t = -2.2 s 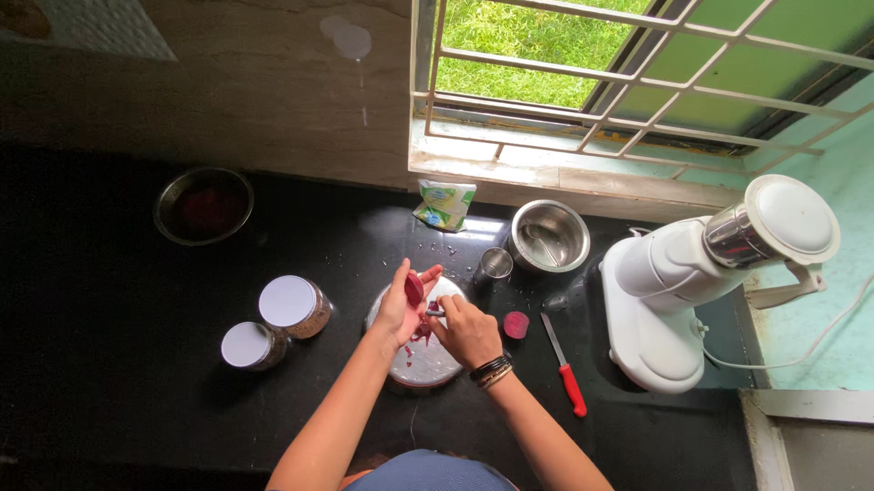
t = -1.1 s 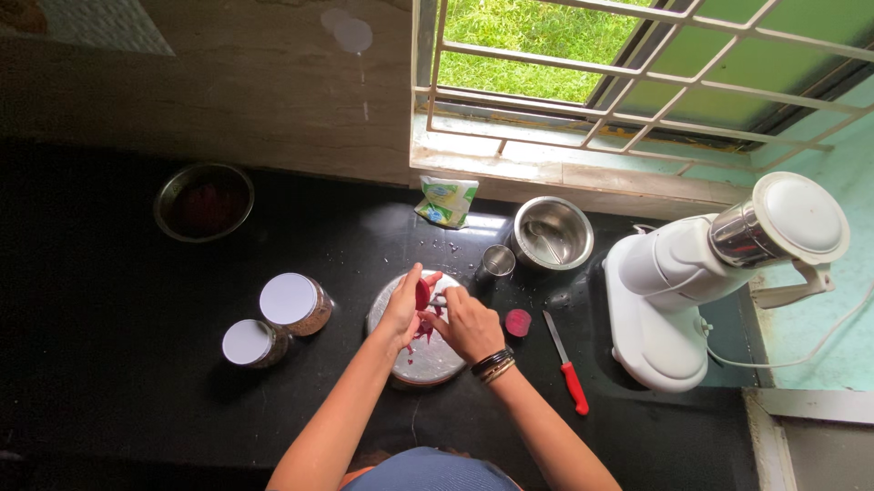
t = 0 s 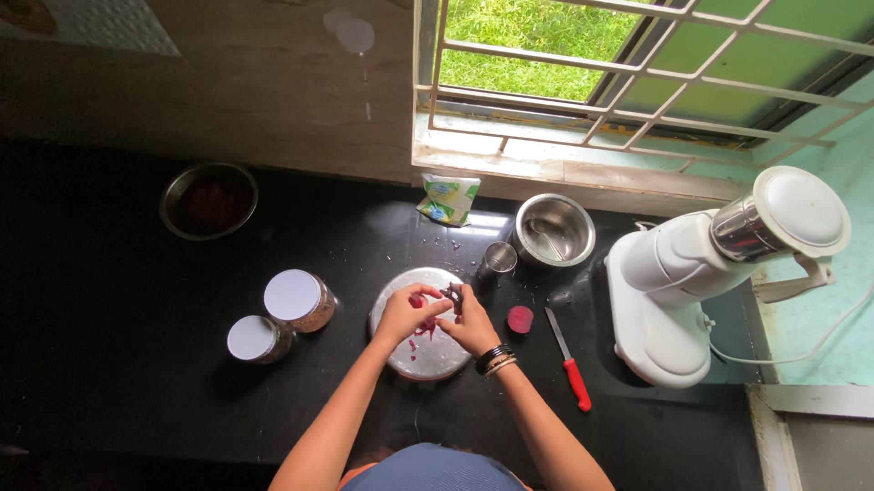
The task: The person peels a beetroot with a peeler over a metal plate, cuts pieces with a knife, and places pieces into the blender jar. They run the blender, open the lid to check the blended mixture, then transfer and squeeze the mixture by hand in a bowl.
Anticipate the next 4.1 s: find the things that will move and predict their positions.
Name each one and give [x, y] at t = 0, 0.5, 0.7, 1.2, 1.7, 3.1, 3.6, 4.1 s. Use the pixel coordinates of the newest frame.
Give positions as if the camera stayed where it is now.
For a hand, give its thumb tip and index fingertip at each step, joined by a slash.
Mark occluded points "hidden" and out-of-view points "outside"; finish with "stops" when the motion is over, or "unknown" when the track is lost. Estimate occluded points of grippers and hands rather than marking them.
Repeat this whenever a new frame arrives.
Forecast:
metal Y-shaped peeler: [455, 299] [457, 302] [458, 302] [459, 294] [441, 304] [432, 298] [428, 298] [424, 296]
left hand: [447, 305]/[439, 299] [435, 315]/[431, 311] [430, 320]/[424, 310] [401, 272]/[438, 285] [421, 274]/[448, 290] [423, 277]/[445, 269] [415, 274]/[423, 275] [405, 273]/[410, 273]
right hand: [438, 320]/[454, 288] [445, 320]/[458, 286] [448, 315]/[459, 289] [448, 301]/[454, 283] [433, 328]/[442, 283] [426, 315]/[442, 291] [424, 316]/[438, 296] [430, 306]/[439, 292]

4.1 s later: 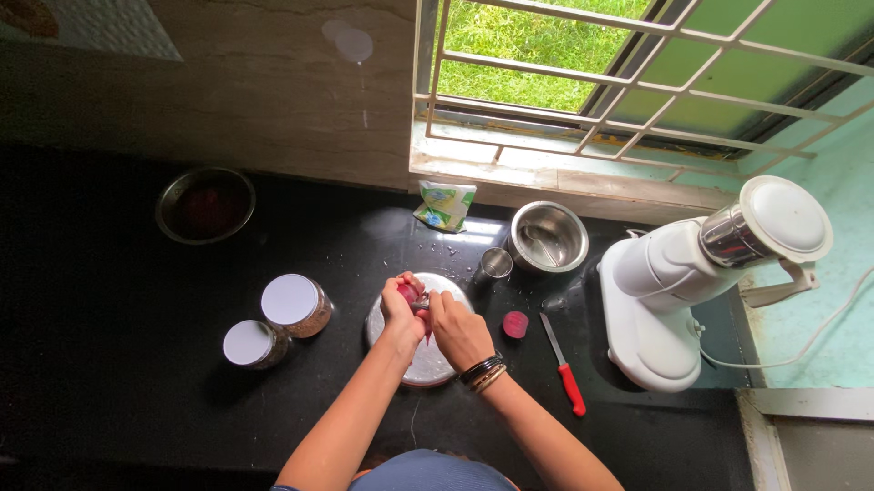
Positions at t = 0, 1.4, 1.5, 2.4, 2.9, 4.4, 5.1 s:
metal Y-shaped peeler: [422, 303] [452, 304] [434, 309] [442, 310] [424, 303] [424, 312] [433, 308]
left hand: [403, 280]/[407, 280] [395, 269]/[395, 282] [400, 272]/[399, 283] [365, 257]/[393, 281] [399, 266]/[418, 283] [395, 280]/[403, 289] [409, 284]/[415, 283]
right hand: [428, 312]/[436, 298] [428, 320]/[437, 294] [414, 323]/[417, 308] [428, 319]/[434, 298] [415, 328]/[429, 281] [421, 319]/[432, 299] [426, 324]/[441, 294]

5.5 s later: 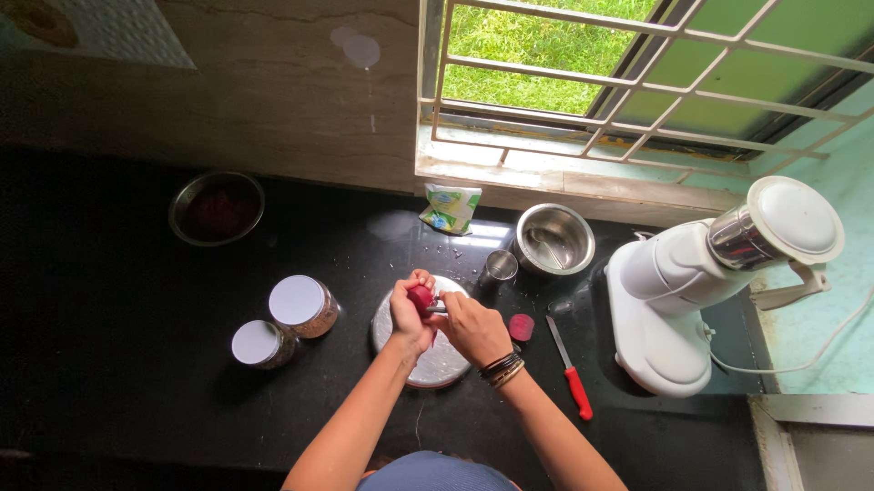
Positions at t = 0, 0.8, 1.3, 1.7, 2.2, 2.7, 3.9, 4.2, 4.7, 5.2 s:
beetroot piece: [421, 299] [424, 297] [421, 291] [416, 291] [415, 293] [407, 299] [427, 319] [475, 346] hidden hidden
metal Y-shaped peeler: [437, 310] [442, 312] [456, 307] [450, 299] [455, 301] [445, 312] [470, 330] [518, 357] [548, 371] [588, 408]
left hand: [416, 280]/[420, 285] [407, 271]/[422, 277] [410, 272]/[413, 262] [413, 281]/[416, 269] [400, 279]/[409, 270] [426, 293]/[423, 291] [438, 327]/[425, 293] [482, 363]/[477, 338] [512, 388]/[517, 369] [574, 379]/[573, 379]
right hand: [430, 320]/[445, 298] [438, 315]/[446, 302] [434, 313]/[444, 302] [429, 307]/[435, 290] [437, 313]/[442, 294] [428, 326]/[432, 319] [466, 343]/[477, 322] [506, 368]/[522, 352] [536, 386]/[550, 369] [602, 373]/[606, 376]

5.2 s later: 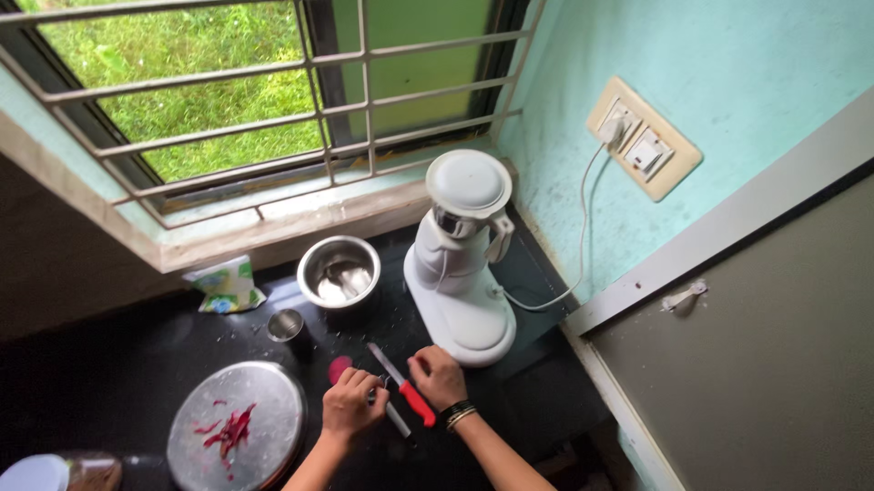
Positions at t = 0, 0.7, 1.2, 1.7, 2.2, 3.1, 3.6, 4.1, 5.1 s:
left hand: [381, 384]/[380, 385] [496, 181]/[489, 160] [491, 184]/[484, 163] stops
right hand: [412, 362]/[418, 362] [589, 189]/[594, 171] [489, 286]/[502, 297] [499, 290]/[494, 286] [523, 258]/[519, 242] [537, 224]/[546, 216] [495, 289]/[495, 286] stops

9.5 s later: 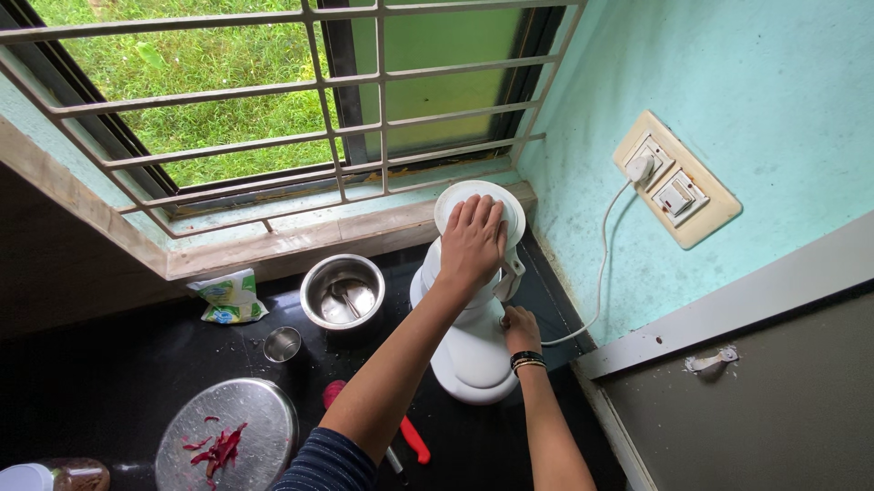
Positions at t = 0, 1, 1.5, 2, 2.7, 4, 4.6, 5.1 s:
white blender jar lid: [479, 217] [479, 217] [479, 217] [479, 217] [485, 210] [518, 186] [483, 215] [484, 218]
left hand: [504, 226]/[497, 202] [443, 222]/[441, 210] [371, 337]/[363, 349] [320, 387]/[324, 375] [426, 325]/[443, 314] [441, 277]/[448, 268] [463, 241]/[456, 213] [443, 278]/[427, 247]
right hand: [509, 321]/[508, 320] [544, 300]/[541, 295] [418, 304]/[426, 304] [378, 306]/[382, 303] [469, 230]/[489, 194] [536, 205]/[539, 185] [463, 249]/[476, 208] [515, 254]/[520, 251]

